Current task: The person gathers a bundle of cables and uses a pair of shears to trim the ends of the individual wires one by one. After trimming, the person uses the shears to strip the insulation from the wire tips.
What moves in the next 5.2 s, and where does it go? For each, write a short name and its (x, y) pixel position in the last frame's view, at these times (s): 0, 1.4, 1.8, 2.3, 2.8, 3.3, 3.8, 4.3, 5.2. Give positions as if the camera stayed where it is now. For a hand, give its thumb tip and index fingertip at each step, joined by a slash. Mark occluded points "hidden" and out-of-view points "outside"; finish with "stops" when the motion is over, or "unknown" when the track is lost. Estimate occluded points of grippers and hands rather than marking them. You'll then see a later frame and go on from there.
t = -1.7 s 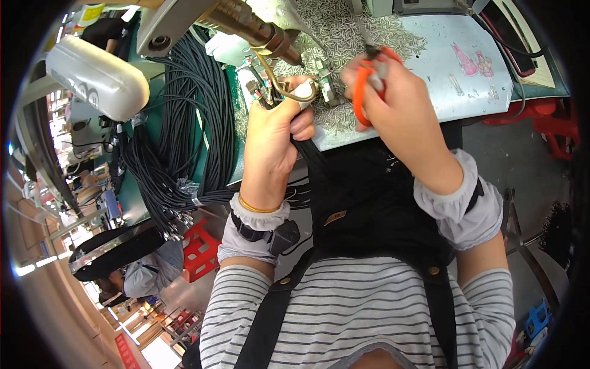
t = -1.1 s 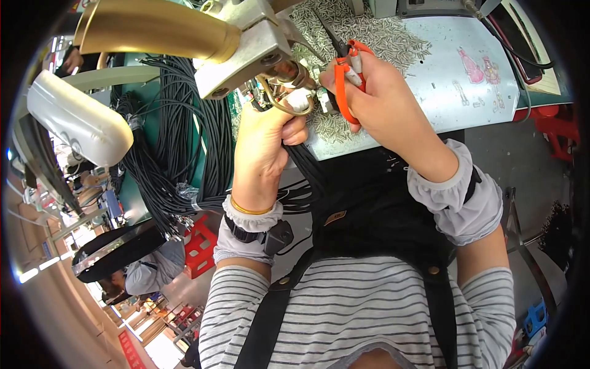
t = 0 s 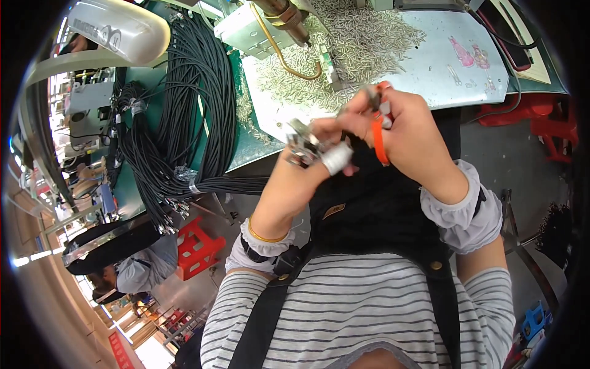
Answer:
orange-handled shears: (379, 113) (367, 151) (383, 125) (353, 48) (355, 51) (368, 115) (382, 168) (387, 143) (364, 149)
small bundle of black cables with connectors: (318, 159) (292, 157) (289, 127) (299, 126) (298, 127) (322, 149) (298, 154) (299, 155) (292, 156)
left hand: (347, 154)/(349, 129) (323, 139)/(316, 128) (315, 96)/(313, 91) (306, 71)/(303, 68) (305, 74)/(304, 73) (341, 138)/(349, 118) (325, 143)/(325, 126) (337, 144)/(332, 133) (327, 133)/(319, 124)
right hand: (351, 139)/(341, 120) (354, 158)/(377, 156) (358, 131)/(371, 137) (335, 63)/(341, 64) (336, 66)/(341, 64) (351, 105)/(354, 102) (364, 119)/(355, 110) (360, 134)/(358, 124) (348, 158)/(377, 159)

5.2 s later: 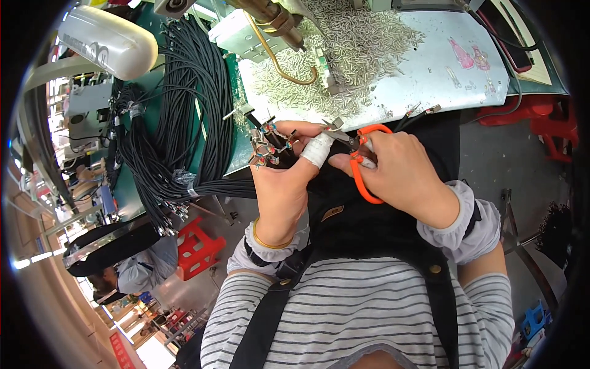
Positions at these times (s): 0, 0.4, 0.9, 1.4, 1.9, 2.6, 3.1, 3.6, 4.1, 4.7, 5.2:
orange-handled shears: (361, 152) (379, 70) (349, 49) (367, 61) (375, 111) (378, 146) (363, 152) (369, 67) (348, 54) (381, 76) (391, 114)
small bundle of black cables with connectors: (288, 161) (299, 138) (295, 131) (292, 134) (298, 156) (302, 158) (287, 158) (300, 135) (296, 129) (296, 139) (310, 163)
left hand: (323, 137)/(315, 129) (304, 79)/(303, 73) (301, 76)/(292, 75) (304, 94)/(309, 83) (329, 145)/(335, 121) (333, 141)/(327, 126) (321, 138)/(315, 126) (305, 76)/(306, 71) (300, 75)/(297, 71) (313, 108)/(310, 90) (345, 156)/(350, 131)
right hand: (345, 162)/(375, 162) (349, 79)/(356, 90) (329, 63)/(333, 64) (337, 73)/(343, 79) (347, 114)/(342, 104) (348, 132)/(349, 126) (346, 155)/(373, 156) (347, 78)/(358, 86) (334, 67)/(336, 68) (347, 85)/(352, 90) (364, 109)/(372, 113)

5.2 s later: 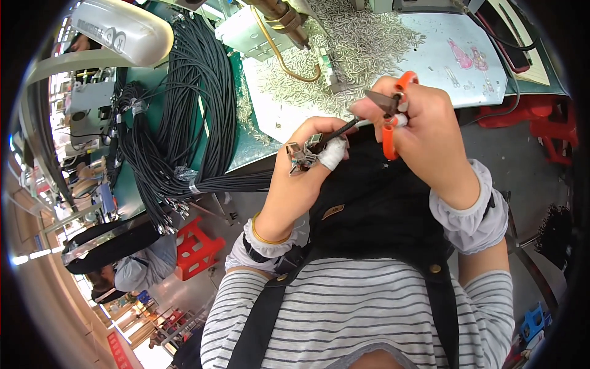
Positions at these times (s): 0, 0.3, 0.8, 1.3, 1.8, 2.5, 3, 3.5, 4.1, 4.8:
orange-handled shears: (393, 111) (440, 102) (402, 114) (403, 152) (398, 128) (382, 152) (364, 155) (351, 50) (353, 48) (364, 143)
small bundle of black cables with connectors: (313, 159) (306, 155) (328, 158) (315, 153) (322, 161) (300, 153) (297, 140) (300, 123) (296, 122) (320, 154)
left hand: (348, 152)/(353, 128) (338, 144)/(346, 126) (359, 148)/(364, 139) (348, 141)/(340, 125) (350, 147)/(343, 128) (339, 142)/(334, 126) (328, 124)/(326, 111) (303, 71)/(300, 66) (303, 71)/(302, 66) (352, 157)/(341, 108)
right hand: (367, 105)/(374, 110) (399, 93)/(407, 103) (374, 132)/(379, 126) (368, 139)/(367, 125) (366, 127)/(366, 131) (356, 161)/(373, 152) (346, 161)/(369, 168) (338, 61)/(342, 68) (338, 60)/(338, 66) (365, 136)/(349, 120)

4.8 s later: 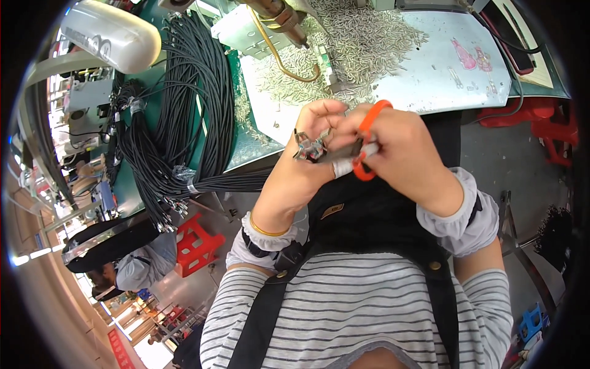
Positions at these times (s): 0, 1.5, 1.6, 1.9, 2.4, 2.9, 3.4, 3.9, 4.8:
orange-handled shears: (363, 144) (387, 133) (386, 138) (359, 161) (387, 82) (350, 52) (362, 64) (375, 97) (397, 105)
small bundle of black cables with connectors: (318, 155) (293, 159) (293, 159) (290, 163) (301, 134) (294, 125) (296, 133) (319, 156) (310, 157)
left hand: (351, 158)/(340, 109) (332, 146)/(325, 129) (332, 146)/(324, 130) (328, 147)/(322, 131) (309, 81)/(307, 73) (303, 74)/(298, 68) (311, 86)/(308, 81) (344, 141)/(349, 126) (341, 146)/(335, 123)
right hand: (365, 137)/(348, 121) (347, 137)/(353, 137) (345, 140)/(353, 140) (343, 168)/(367, 162) (355, 85)/(362, 100) (336, 64)/(338, 65) (345, 77)/(348, 79) (359, 113)/(358, 96) (357, 125)/(357, 129)

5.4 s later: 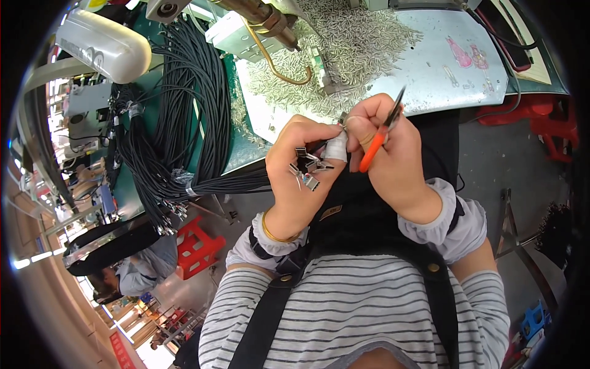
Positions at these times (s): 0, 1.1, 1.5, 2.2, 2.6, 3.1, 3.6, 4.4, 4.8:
orange-handled shears: (383, 132) (379, 85) (343, 45) (385, 68) (369, 159) (389, 115) (369, 182) (379, 152) (384, 138)
small bundle of black cables with connectors: (310, 164) (297, 133) (287, 125) (290, 143) (315, 155) (307, 157) (298, 169) (287, 167) (286, 171)
left hand: (336, 147)/(333, 131) (301, 79)/(301, 73) (294, 72)/(296, 69) (311, 109)/(312, 94) (341, 147)/(345, 126) (337, 148)/(331, 132) (311, 146)/(317, 124) (322, 150)/(315, 139) (320, 152)/(313, 142)
right hand: (353, 120)/(352, 125) (349, 93)/(358, 103) (324, 62)/(326, 67) (358, 78)/(355, 77) (344, 140)/(339, 129) (345, 126)/(353, 125) (348, 136)/(342, 131) (346, 141)/(345, 134) (336, 145)/(340, 140)

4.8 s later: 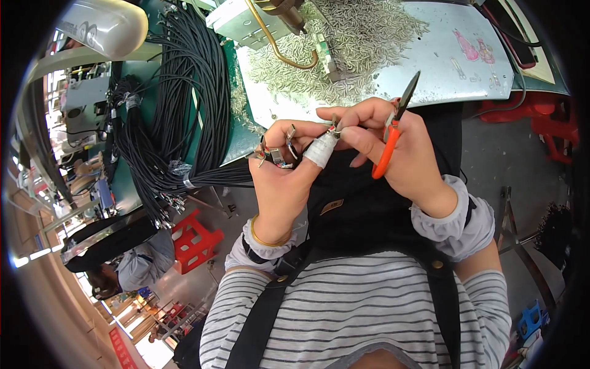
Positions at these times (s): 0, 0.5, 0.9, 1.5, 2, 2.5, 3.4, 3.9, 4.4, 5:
orange-handled shears: (393, 127) (357, 155) (355, 157) (353, 35) (351, 35) (430, 57) (395, 148) (387, 131) (390, 106) (365, 145)
small bundle of black cables with connectors: (289, 161) (282, 156) (282, 145) (296, 120) (297, 121) (284, 133) (295, 154) (307, 159) (292, 150) (282, 139)
left hand: (325, 140)/(318, 131) (320, 134)/(312, 121) (324, 127)/(315, 114) (305, 60)/(302, 59) (304, 63)/(301, 59) (288, 95)/(297, 81) (331, 137)/(324, 113) (331, 143)/(330, 125) (331, 130)/(328, 119) (318, 118)/(315, 103)
right hand: (343, 134)/(347, 129) (333, 168)/(362, 160) (331, 161)/(353, 174) (334, 47)/(334, 55) (335, 50)/(332, 54) (395, 58)/(398, 64) (354, 130)/(355, 118) (355, 123)/(358, 122) (350, 111)/(346, 118) (345, 148)/(368, 158)

